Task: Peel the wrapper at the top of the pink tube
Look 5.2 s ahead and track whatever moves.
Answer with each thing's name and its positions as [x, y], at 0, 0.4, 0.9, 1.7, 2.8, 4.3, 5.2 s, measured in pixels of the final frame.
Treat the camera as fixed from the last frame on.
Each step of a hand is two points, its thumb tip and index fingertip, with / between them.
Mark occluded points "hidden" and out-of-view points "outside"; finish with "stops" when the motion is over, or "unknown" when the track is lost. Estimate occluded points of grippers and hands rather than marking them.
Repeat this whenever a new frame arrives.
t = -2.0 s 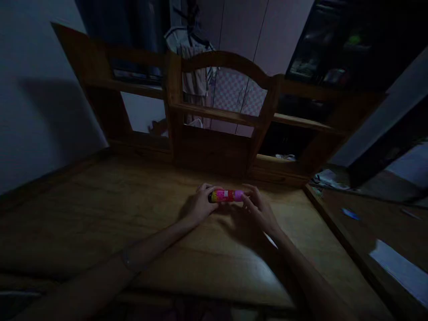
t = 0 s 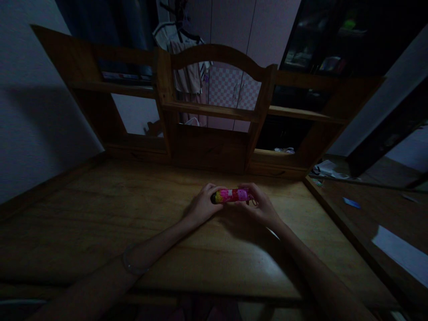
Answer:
pink tube with dark end: [229, 195] [230, 196] [233, 198] [238, 205] [239, 208] [242, 204] [237, 196]
left hand: [222, 205]/[227, 190] [224, 204]/[228, 191] [231, 209]/[232, 194] [239, 217]/[237, 209] [240, 219]/[237, 212] [235, 208]/[240, 207] [237, 216]/[236, 196]
right hand: [239, 202]/[239, 189] [240, 200]/[241, 192] [244, 193]/[243, 196] [248, 190]/[251, 201] [249, 194]/[254, 207] [263, 179]/[256, 193] [258, 186]/[253, 186]

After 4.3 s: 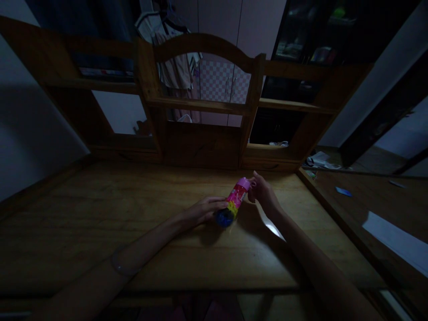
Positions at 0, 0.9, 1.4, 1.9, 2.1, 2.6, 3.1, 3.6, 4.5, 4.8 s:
pink tube with dark end: [235, 200] [229, 191] [223, 188] [219, 184] [221, 187] [222, 189] [222, 190] [220, 188] stops
left hand: [228, 204]/[234, 203] [230, 211]/[229, 192] [221, 201]/[221, 185] [219, 197]/[217, 182] [217, 201]/[218, 183] [211, 200]/[220, 185] [211, 200]/[219, 185] stops
right hand: [256, 173]/[250, 187] [250, 180]/[245, 180] [248, 180]/[246, 179] [241, 187]/[238, 185] [243, 187]/[239, 177] [245, 184]/[241, 182] [244, 185]/[243, 183] [243, 186]/[243, 183] [242, 189]/[241, 185] [244, 183]/[243, 184]

